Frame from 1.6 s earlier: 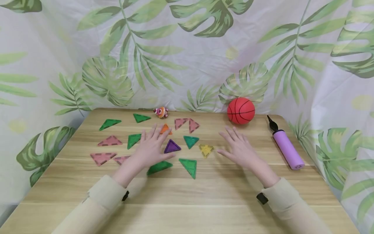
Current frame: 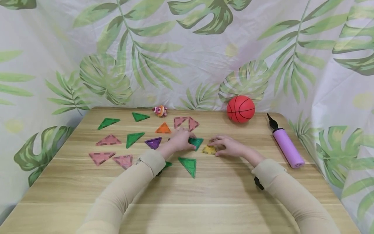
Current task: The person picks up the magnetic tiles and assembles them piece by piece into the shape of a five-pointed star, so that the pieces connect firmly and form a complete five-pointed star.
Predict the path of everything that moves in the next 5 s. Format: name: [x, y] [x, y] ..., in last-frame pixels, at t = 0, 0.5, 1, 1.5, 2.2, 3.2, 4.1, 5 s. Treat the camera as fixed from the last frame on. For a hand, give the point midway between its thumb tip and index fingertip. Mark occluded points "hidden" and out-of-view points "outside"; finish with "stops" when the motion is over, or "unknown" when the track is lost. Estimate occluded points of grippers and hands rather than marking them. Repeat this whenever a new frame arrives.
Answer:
yellow triangular tile: [209, 150] [210, 150] [212, 151] [213, 151] [213, 148] [215, 147] [221, 148] [222, 148]
teal triangular tile: [196, 143] [202, 145] [203, 147] [203, 147] [204, 144] [206, 144] [213, 142] [215, 142]
purple triangular tile: [171, 147] [171, 147] [171, 147] [173, 147] [189, 147] [197, 147] [204, 145] [204, 145]
purple triangular tile: [154, 142] [154, 142] [154, 142] [154, 142] [154, 142] [154, 142] [155, 143] [186, 142]
left hand: [190, 142] [195, 145] [176, 138] [165, 144] [182, 145] [168, 135] [149, 142] [179, 137]
right hand: [205, 149] [206, 149] [208, 150] [204, 148] [204, 145] [206, 145] [215, 143] [216, 143]

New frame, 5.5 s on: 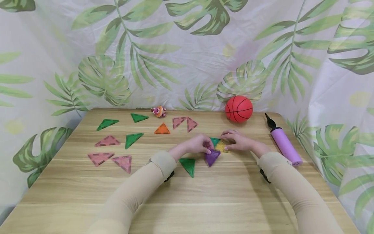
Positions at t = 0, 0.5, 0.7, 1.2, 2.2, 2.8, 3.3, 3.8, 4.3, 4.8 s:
purple triangular tile: [212, 157] [214, 162] [215, 162] [220, 159] [220, 156] [220, 156] [220, 156] [220, 156] [220, 156] [224, 155]
orange triangular tile: [162, 130] [162, 130] [162, 130] [162, 130] [162, 130] [164, 128] [164, 128] [167, 131] [181, 134] [197, 147]
left hand: [204, 150] [206, 158] [205, 159] [211, 155] [185, 137] [161, 128] [160, 128] [161, 127] [171, 130] [186, 143]

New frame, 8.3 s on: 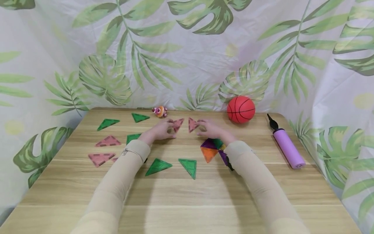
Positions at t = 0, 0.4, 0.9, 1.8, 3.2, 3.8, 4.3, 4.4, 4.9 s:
green triangular tile: [158, 166] [158, 166] [158, 166] [158, 166] [171, 153] [177, 154] stops
green triangular tile: [190, 166] [190, 166] [190, 166] [190, 166] [189, 156] stops
left hand: [170, 131] [172, 130] [175, 130] [154, 158] [163, 152] [173, 152] [175, 153] [175, 152] [155, 142]
right hand: [190, 129] [186, 131] [186, 132] [183, 161] [183, 155] [183, 152] stops

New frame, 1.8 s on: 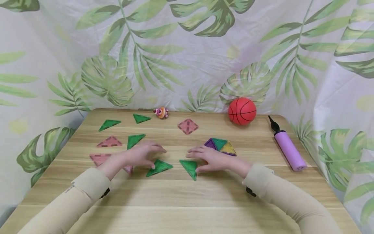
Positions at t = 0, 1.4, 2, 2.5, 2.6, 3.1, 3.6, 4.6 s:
green triangular tile: [159, 167] [172, 154] [178, 155] [182, 155] stops
green triangular tile: [190, 167] [190, 157] stops
green triangular tile: [134, 140] [134, 140] [134, 140] [134, 140] [134, 140] [134, 140] [134, 140] [143, 138]
left hand: [155, 158] [165, 153] [174, 153] [176, 154] [176, 153] [156, 143] [131, 135] [135, 139]
right hand: [184, 162] [184, 156] stops

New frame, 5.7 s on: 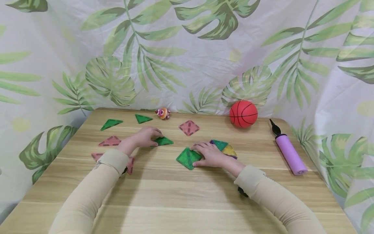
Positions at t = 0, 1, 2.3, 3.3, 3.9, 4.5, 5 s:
green triangular tile: [163, 141] [162, 142] [162, 142] [165, 141] [169, 143] [173, 143] [173, 144]
large pink triangular tile: [130, 165] [127, 166] [139, 156] [140, 150] [141, 148] [149, 146] [160, 145]
left hand: [154, 140] [128, 159] [136, 150] [137, 145] [136, 143] [143, 143] [154, 144]
right hand: [184, 156] [184, 156] [166, 141] [166, 147] [166, 142] stops

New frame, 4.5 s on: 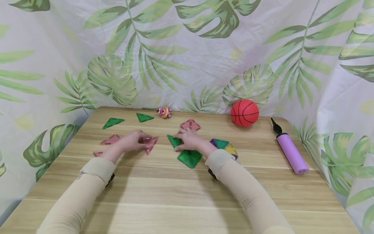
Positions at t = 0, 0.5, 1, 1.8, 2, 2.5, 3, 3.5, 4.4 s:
large pink triangular tile: [151, 144] [161, 144] [167, 144] [166, 146] stops
green triangular tile: [143, 118] [143, 118] [143, 118] [143, 118] [144, 118] [144, 118] [148, 122] [153, 126] [154, 132]
left hand: [145, 141] [155, 143] [161, 143] [140, 124] [139, 124] [138, 125] [141, 127] [144, 131] [142, 131]

